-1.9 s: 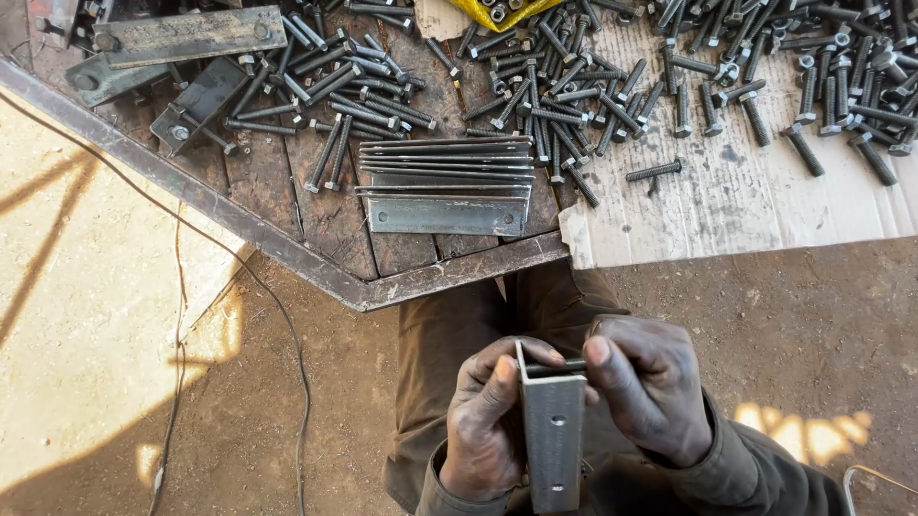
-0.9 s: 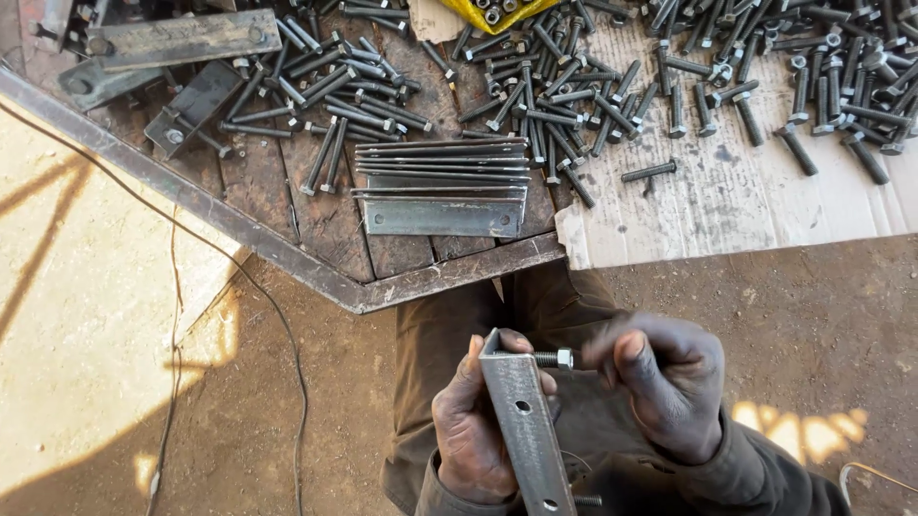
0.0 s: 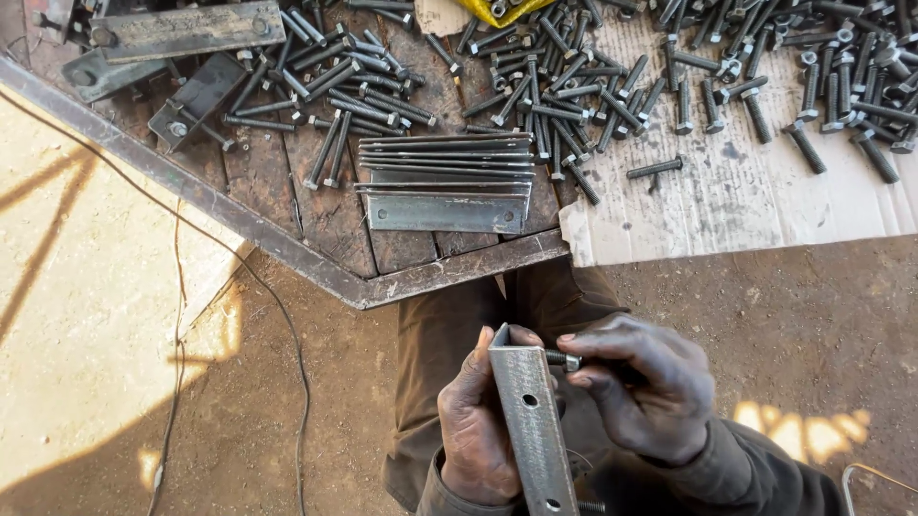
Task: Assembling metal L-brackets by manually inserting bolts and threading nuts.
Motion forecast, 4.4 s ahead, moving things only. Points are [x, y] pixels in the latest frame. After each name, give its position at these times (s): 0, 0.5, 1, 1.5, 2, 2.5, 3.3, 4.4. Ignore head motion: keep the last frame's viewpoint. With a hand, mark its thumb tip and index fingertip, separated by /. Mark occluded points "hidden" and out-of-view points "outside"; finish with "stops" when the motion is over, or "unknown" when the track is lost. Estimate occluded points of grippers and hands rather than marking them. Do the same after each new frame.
steel L-bracket: [534, 427] [553, 428] [549, 429] [542, 432] [543, 433] [541, 428] [532, 425] [460, 362]
hex bolt: [551, 357] [551, 370] [533, 355] [529, 353] hidden hidden hidden [406, 299]
hex nut: [572, 361] [584, 358] [575, 353] [560, 355] [565, 360] [560, 350] [541, 340] [426, 283]
hex bolt: [591, 507] hidden hidden hidden hidden hidden hidden [531, 401]
left hand: [480, 333]/[532, 345] [504, 367]/[557, 363] [486, 344]/[539, 349] [479, 343]/[534, 350] [485, 346]/[538, 352] [480, 341]/[536, 342] [463, 339]/[520, 333] [401, 345]/[457, 347]
right hand: [574, 374]/[571, 347] [610, 334]/[596, 393] [585, 367]/[601, 295] [582, 361]/[598, 287] [586, 356]/[565, 343] [572, 372]/[575, 296] [576, 372]/[556, 381] [558, 372]/[546, 355]

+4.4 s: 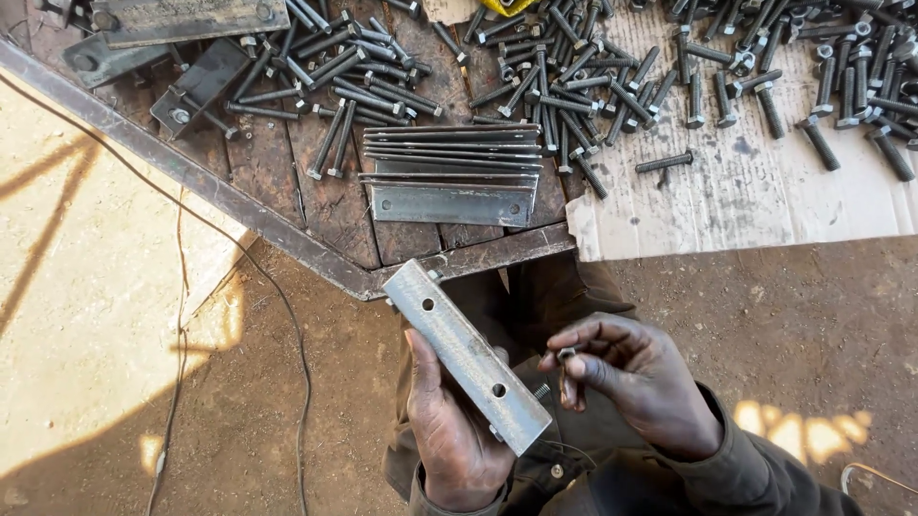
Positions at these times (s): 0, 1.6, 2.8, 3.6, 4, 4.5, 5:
steel L-bracket: [466, 355] [458, 363] [377, 300] [303, 195] stops
steel L-bracket: [450, 202] [450, 202] [450, 202] [453, 199] [440, 248] [507, 342] [504, 352]
hex bolt: [413, 291] [431, 271] hidden [238, 172] stops
hex nut: [433, 275] [445, 261] hidden [238, 133] stops
hex bolt: [536, 396] [525, 421] hidden [327, 255] stops
hex nut: [565, 355] [544, 416] hidden hidden hidden hidden hidden
hex bolt: [590, 173] [590, 173] [590, 173] [590, 173] [604, 161] [551, 262] [490, 275]
left hand: [406, 337]/[463, 341] [403, 325]/[457, 312] [394, 336]/[338, 286] [460, 169]/[425, 197] [451, 263]/[421, 231] [469, 305]/[495, 286] [520, 323]/[506, 308]
right hand: [565, 367]/[553, 350] [595, 416]/[570, 421] [572, 384]/[581, 413] [609, 272]/[612, 264] [587, 181]/[591, 141] [540, 267]/[545, 246] [621, 219]/[627, 180]

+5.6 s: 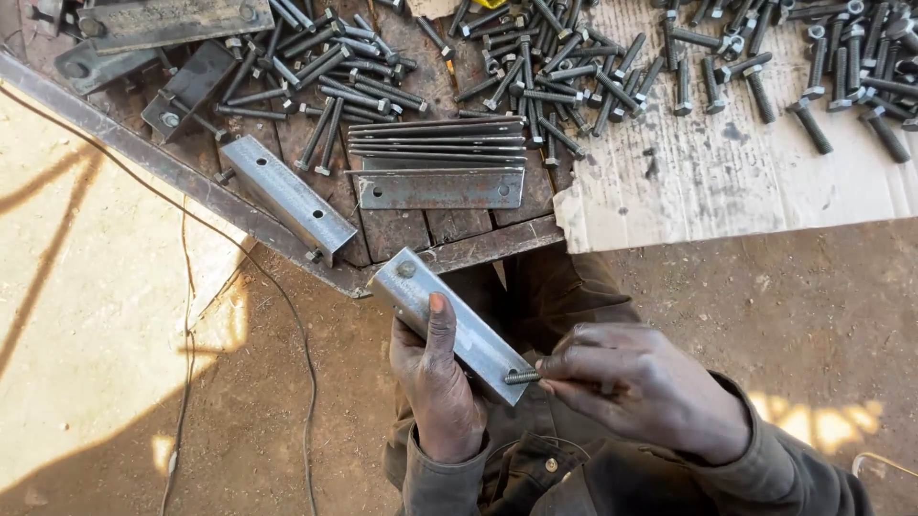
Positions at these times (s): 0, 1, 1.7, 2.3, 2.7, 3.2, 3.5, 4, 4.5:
steel L-bracket: [453, 325] [456, 327] [479, 331] [470, 338] [490, 337] [506, 366] [518, 374] [536, 382] [528, 382]
hex bolt: [406, 268] [445, 276] [480, 274] [474, 282] [489, 281] [496, 280] [506, 285] [532, 293] [526, 287]
hex bolt: [525, 377] [517, 398] [521, 416] [517, 421] [525, 423] [529, 436] [537, 452] [550, 469] [536, 462]
hex nut: hidden hidden hidden [752, 53] [790, 50] [640, 196] [555, 280] [567, 294] hidden
left hand: [439, 298]/[432, 284] [500, 350]/[401, 280] [506, 351]/[437, 261] [502, 355]/[434, 268] [515, 356]/[447, 266] [507, 334]/[454, 264] [519, 364]/[474, 273] [538, 381]/[498, 275] [527, 374]/[500, 274]
right hand: [545, 389]/[538, 375] [617, 274]/[615, 261] [717, 58]/[706, 55] [752, 53]/[758, 38] [800, 49]/[804, 24] [689, 156]/[694, 156] [552, 296]/[580, 295] [538, 307]/[552, 278] [545, 297]/[532, 273]

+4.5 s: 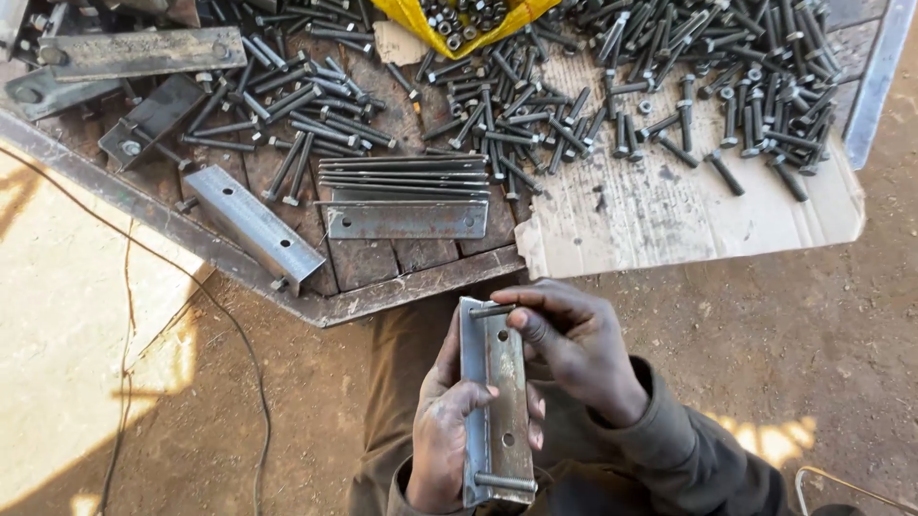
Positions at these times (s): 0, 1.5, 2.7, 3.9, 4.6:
steel L-bracket: [496, 401] [413, 411] [479, 403] [489, 417] [474, 430]
hex bolt: [492, 310] [395, 329] [473, 323] [483, 335] [479, 336]
hex bolt: [505, 483] [439, 491] [490, 488] [496, 508] outside
hex nut: hidden [461, 331] [500, 320] hidden [503, 336]
left hand: [495, 395]/[467, 299] [417, 412]/[364, 325] [478, 410]/[443, 308] [489, 421]/[464, 315] [473, 427]/[464, 318]
right hand: [510, 319]/[497, 297] [467, 341]/[472, 329] [500, 324]/[504, 315] [509, 330]/[549, 357] [525, 333]/[519, 336]

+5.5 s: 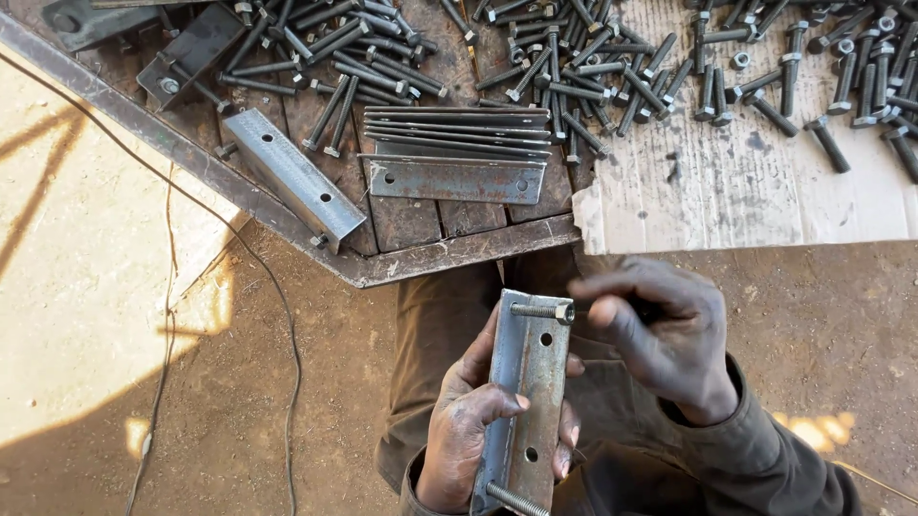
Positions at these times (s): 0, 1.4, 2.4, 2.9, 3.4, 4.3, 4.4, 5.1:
steel L-bracket: [524, 401] [531, 387] [523, 385] [450, 385] [445, 388] [464, 385] [453, 384] [446, 379]
hex bolt: [539, 311] [530, 305] [520, 304] [410, 303] [395, 311] [417, 308] [404, 310] [396, 306]
hex bolt: [516, 502] [545, 485] [540, 479] [496, 457] [498, 453] [516, 452] [509, 447] [499, 442]
hex nut: [565, 312] [562, 309] [546, 303] [430, 292] [416, 298] [437, 296] [424, 296] [415, 291]
hex nut: hidden hidden hidden [556, 381] [530, 440] [534, 433] [534, 432] [522, 426]
left hand: [526, 406]/[525, 290] [533, 401]/[499, 286] [527, 396]/[486, 288] [438, 358]/[390, 303] [430, 359]/[370, 310] [449, 352]/[396, 307] [438, 353]/[386, 309] [428, 349]/[377, 310]
right hand: [587, 316]/[581, 306] [567, 325]/[601, 235] [618, 266]/[613, 250] [549, 396]/[520, 374] [528, 453]/[504, 416] [547, 424]/[580, 448] [556, 453]/[534, 418] [533, 434]/[534, 364]

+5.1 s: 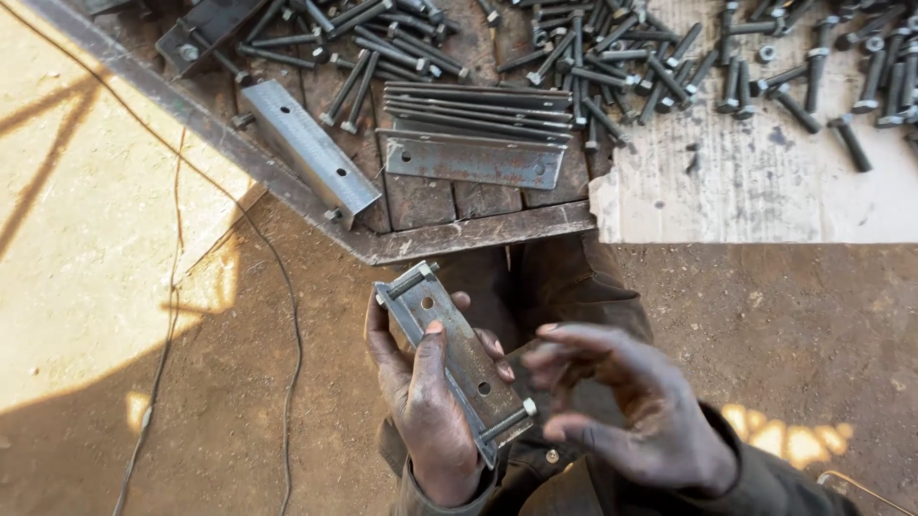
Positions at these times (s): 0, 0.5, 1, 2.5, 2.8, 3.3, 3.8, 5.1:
steel L-bracket: [453, 360] [450, 364] [450, 359] [297, 127] stops
steel L-bracket: [472, 159] [472, 159] [472, 159] [454, 199] [503, 284] [519, 331] [547, 338] [495, 329]
hex bolt: [503, 424] [500, 428] [497, 422] [315, 181] stops
hex bolt: hidden hidden hidden hidden hidden [729, 136] [609, 257] [456, 263]
hex bolt: hidden hidden hidden hidden hidden hidden [597, 288] [574, 391]
left hand: [437, 327]/[387, 288] [435, 330]/[383, 288] [430, 321]/[376, 280] [440, 210]/[441, 213] [480, 303]/[475, 276] [508, 313]/[510, 284] [511, 299]/[538, 283] [471, 297]/[476, 276]
right hand: [541, 414]/[545, 345] [527, 434]/[525, 353] [549, 363]/[543, 334] [720, 107]/[748, 81] [704, 125]/[722, 101] [734, 156]/[748, 143] [627, 281]/[612, 263] [578, 403]/[584, 385]

